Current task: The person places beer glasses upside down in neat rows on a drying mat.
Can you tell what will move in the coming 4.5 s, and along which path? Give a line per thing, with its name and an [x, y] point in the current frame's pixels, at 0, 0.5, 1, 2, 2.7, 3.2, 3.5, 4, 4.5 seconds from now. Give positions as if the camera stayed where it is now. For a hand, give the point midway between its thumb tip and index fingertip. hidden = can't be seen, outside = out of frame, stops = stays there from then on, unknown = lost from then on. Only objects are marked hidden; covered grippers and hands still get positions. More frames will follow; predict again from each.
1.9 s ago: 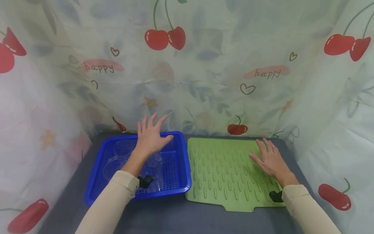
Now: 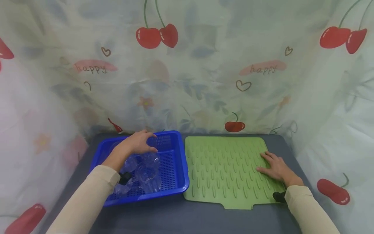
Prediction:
clear glass beer mug: [150, 153] [150, 151] [151, 151] [154, 147] [158, 136] [165, 123] [171, 118] [181, 114] [194, 116]
left hand: [159, 142] [159, 145] [159, 147] [159, 138] [160, 128] [163, 116] [166, 110] [174, 107] [185, 109]

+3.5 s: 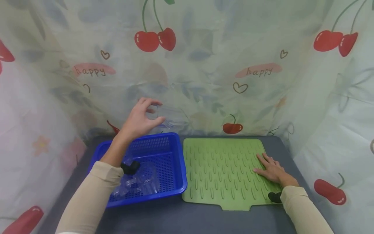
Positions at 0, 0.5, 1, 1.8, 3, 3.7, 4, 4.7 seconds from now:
clear glass beer mug: [167, 118] [175, 114] [187, 116] [203, 123] [223, 124] [233, 127] [236, 131] [239, 136]
left hand: [164, 112] [172, 109] [183, 111] [197, 117] [218, 122] [224, 123] [227, 126] [232, 132]

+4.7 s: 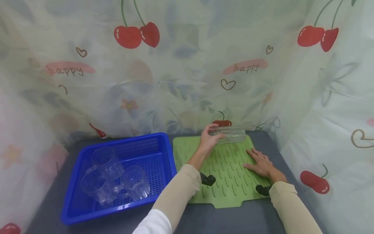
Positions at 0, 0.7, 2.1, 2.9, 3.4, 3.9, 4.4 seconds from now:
left hand: [221, 129] [221, 130] [225, 132] [228, 134] [228, 136] [226, 134] [225, 134]
right hand: [243, 155] [245, 139] [245, 128] [240, 125] [237, 126] [247, 135] [247, 156]

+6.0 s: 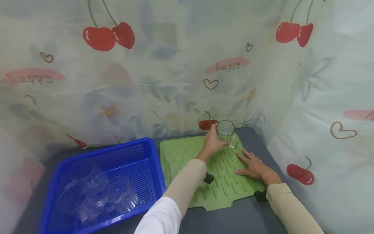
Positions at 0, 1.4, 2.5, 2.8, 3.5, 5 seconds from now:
left hand: [222, 132] [223, 133] [216, 129] [214, 128] [200, 125] unknown

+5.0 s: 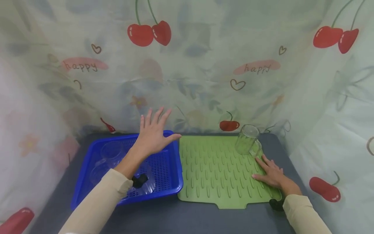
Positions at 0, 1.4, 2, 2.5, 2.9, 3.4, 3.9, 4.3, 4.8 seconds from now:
clear glass beer mug: [115, 155] [115, 155] [115, 155] [115, 155] [115, 155] [116, 156] [117, 151] [119, 143] [126, 132]

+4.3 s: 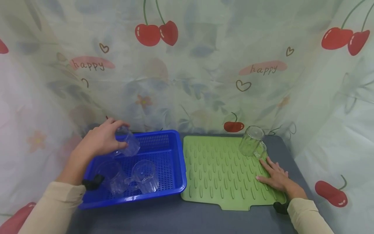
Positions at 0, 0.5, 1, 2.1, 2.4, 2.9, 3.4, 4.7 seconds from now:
clear glass beer mug: [126, 141] [134, 131] [149, 120] [172, 119] [179, 122] [186, 123] [194, 122] [214, 127]
left hand: [133, 135] [138, 125] [146, 115] [164, 116] [170, 119] [177, 120] [185, 121] [206, 124]

